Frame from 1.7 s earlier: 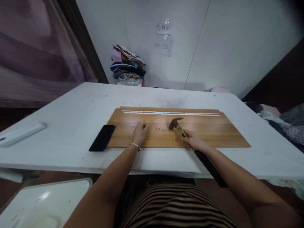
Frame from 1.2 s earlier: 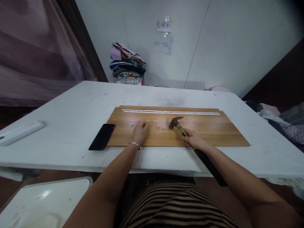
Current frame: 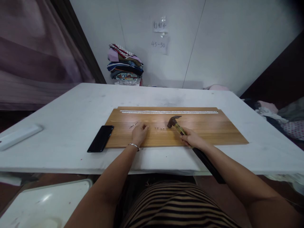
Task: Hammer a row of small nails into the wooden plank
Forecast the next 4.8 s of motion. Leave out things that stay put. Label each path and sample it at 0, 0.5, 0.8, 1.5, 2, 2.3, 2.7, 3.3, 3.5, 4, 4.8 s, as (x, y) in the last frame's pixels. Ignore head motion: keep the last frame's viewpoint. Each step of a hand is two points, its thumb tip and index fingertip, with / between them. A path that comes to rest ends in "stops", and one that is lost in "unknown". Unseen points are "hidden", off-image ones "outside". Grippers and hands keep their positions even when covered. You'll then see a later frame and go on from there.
claw hammer with yellow and black handle: (193, 147) (194, 147) (194, 146) (194, 148) (192, 147) (193, 147) (193, 148) (197, 146) (200, 146) (202, 147) (202, 148)
left hand: (147, 126)/(147, 129) (148, 127)/(148, 129) (148, 126)/(148, 128) (147, 125)/(149, 125) (148, 126)/(149, 127) (148, 126)/(149, 127) (147, 127)/(149, 127) (159, 126)/(160, 121) (167, 125)/(168, 118) (170, 127)/(174, 120) (167, 126)/(167, 117)

